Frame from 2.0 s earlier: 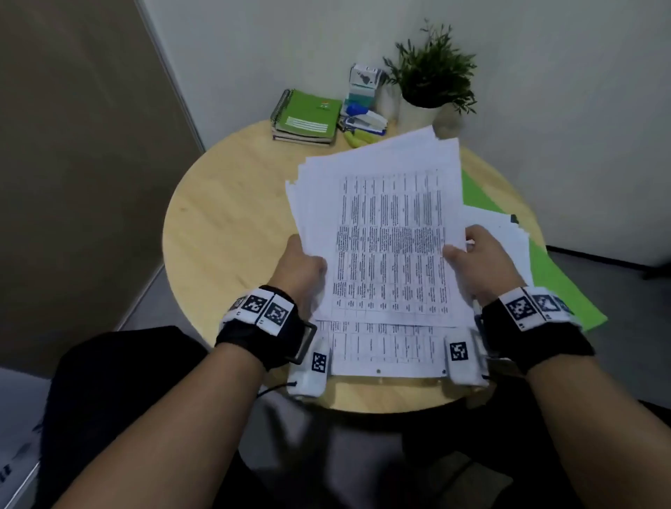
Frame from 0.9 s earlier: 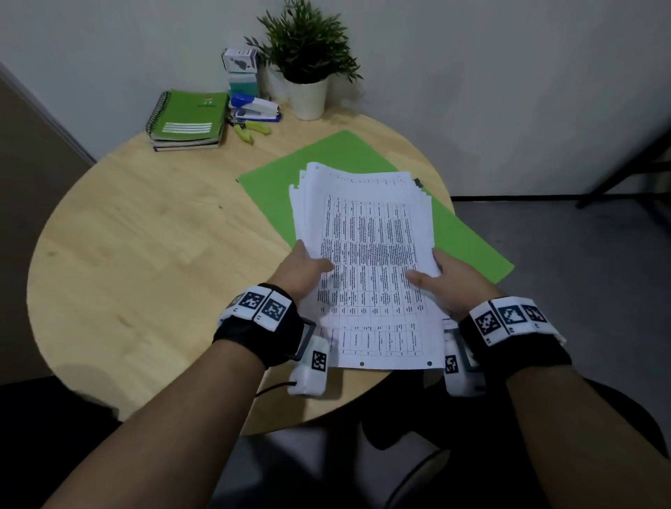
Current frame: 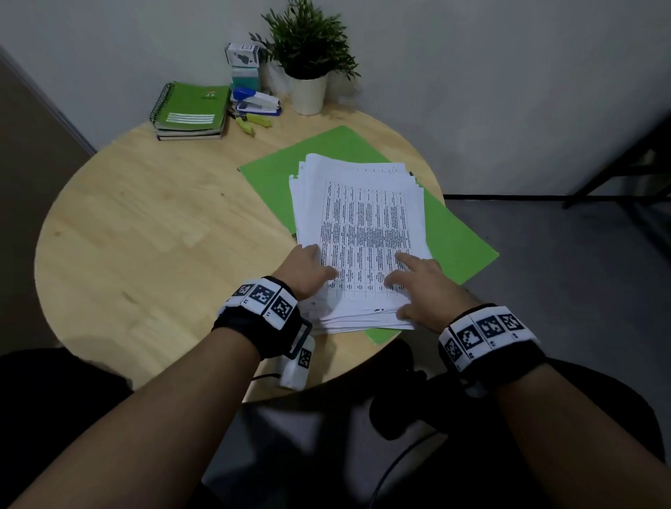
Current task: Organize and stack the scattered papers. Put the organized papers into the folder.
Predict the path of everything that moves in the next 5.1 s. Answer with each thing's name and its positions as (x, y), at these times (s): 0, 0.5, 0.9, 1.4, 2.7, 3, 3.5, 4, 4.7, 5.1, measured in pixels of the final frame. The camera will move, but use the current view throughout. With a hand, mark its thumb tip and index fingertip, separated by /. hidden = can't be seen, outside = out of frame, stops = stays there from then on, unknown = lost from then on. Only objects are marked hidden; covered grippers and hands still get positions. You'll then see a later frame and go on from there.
stack of printed white papers: (360, 244) (362, 242) (365, 246) (349, 254) (179, 233) (166, 226) (186, 240) (185, 231) (176, 219) (169, 231)
left hand: (333, 266)/(314, 250) (322, 234)/(311, 231) (324, 238)/(311, 238) (308, 250)/(302, 253) (91, 246)/(37, 194) (70, 230)/(13, 186) (104, 237)/(96, 220) (121, 250)/(117, 225) (109, 230)/(67, 209) (79, 244)/outside
right hand: (394, 314)/(382, 278) (399, 241)/(421, 244) (400, 246)/(426, 252) (381, 254)/(397, 254) (239, 225)/(262, 188) (227, 202)/(254, 163) (241, 233)/(257, 197) (241, 242)/(253, 213) (233, 225)/(245, 200) (226, 222)/(275, 179)

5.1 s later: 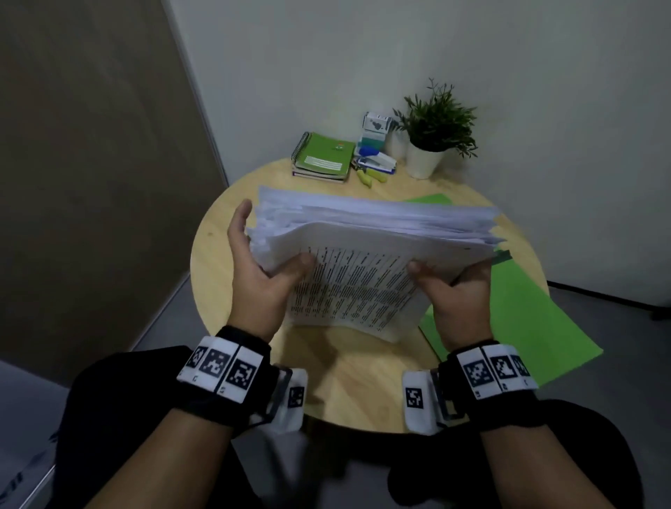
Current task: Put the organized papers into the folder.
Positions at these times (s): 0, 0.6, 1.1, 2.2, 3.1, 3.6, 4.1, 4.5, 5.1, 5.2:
stack of printed white papers: (362, 262) (350, 262) (351, 258) (363, 246) (363, 261) (369, 262) (365, 242) (364, 263) (389, 249) (416, 240)
green folder: (516, 304) (516, 304) (516, 304) (516, 304) (516, 304) (516, 304) (516, 304) (516, 304) (470, 293) (464, 291)
left hand: (310, 259)/(255, 207) (306, 248)/(273, 215) (302, 254)/(291, 231) (309, 248)/(289, 217) (316, 247)/(313, 229) (314, 236)/(308, 230) (310, 224)/(300, 207) (312, 251)/(294, 233) (329, 223)/(326, 216) (356, 213)/(356, 207)
right hand: (409, 266)/(442, 239) (398, 268)/(437, 240) (386, 274)/(408, 251) (402, 265)/(422, 240) (324, 241)/(339, 156) (517, 232)/(461, 203) (409, 240)/(420, 225) (399, 283)/(411, 257) (421, 280)/(428, 265) (449, 271)/(456, 253)

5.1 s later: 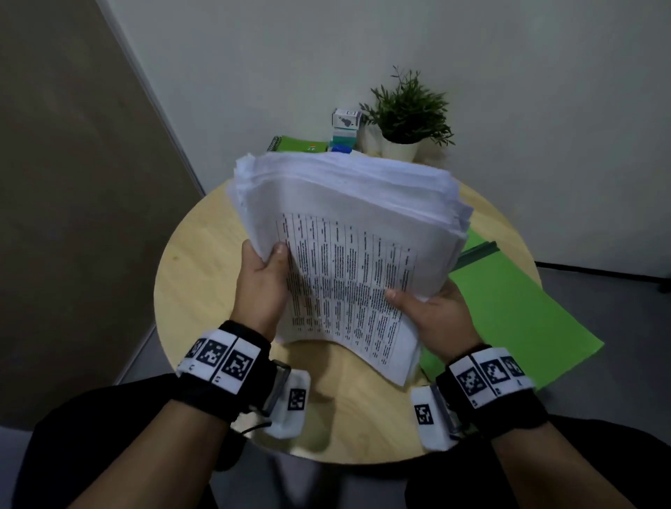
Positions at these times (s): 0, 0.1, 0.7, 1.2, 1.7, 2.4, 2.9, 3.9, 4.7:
stack of printed white papers: (351, 262) (379, 250) (516, 226) (453, 230) (397, 232) (395, 246) (391, 292) (390, 288) (384, 289)
green folder: (443, 299) (437, 297) (412, 289) (329, 284) (300, 251) (300, 251) (300, 251) (300, 251) (313, 285)
left hand: (281, 241)/(279, 233) (312, 226)/(312, 219) (386, 298)/(401, 287) (320, 334)/(318, 299) (337, 254)/(325, 231) (343, 241)/(336, 237) (354, 250)/(341, 262) (365, 264)/(343, 247) (211, 308)/(199, 303)
right hand: (389, 293)/(395, 276) (419, 280)/(424, 259) (542, 259)/(561, 233) (479, 262)/(490, 237) (441, 269)/(441, 237) (443, 278)/(446, 259) (425, 294)/(435, 299) (415, 303)/(439, 289) (423, 372)/(438, 310)

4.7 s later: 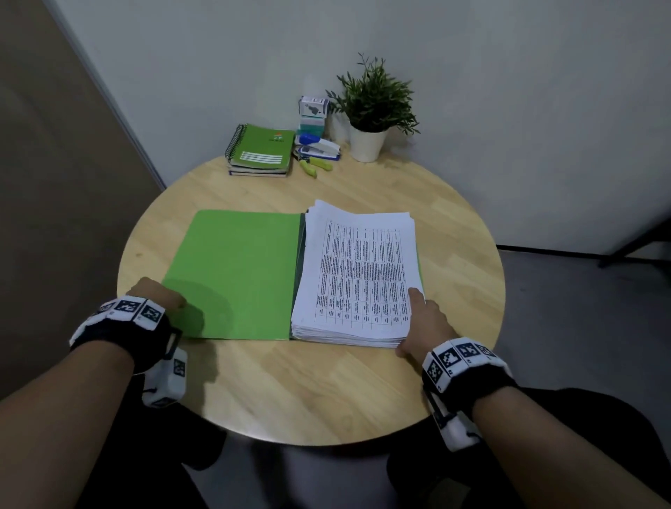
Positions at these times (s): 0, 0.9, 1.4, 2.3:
stack of printed white papers: (359, 275) (373, 332) (374, 340) (278, 273)
green folder: (288, 275) (368, 260) (371, 267) (259, 212)
left hand: (182, 305)/(168, 301) (327, 309)/(301, 276) (319, 320)/(320, 279) (248, 272)/(233, 243)
right hand: (399, 352)/(410, 292) (411, 343)/(418, 291) (399, 357)/(418, 293) (307, 268)/(324, 240)

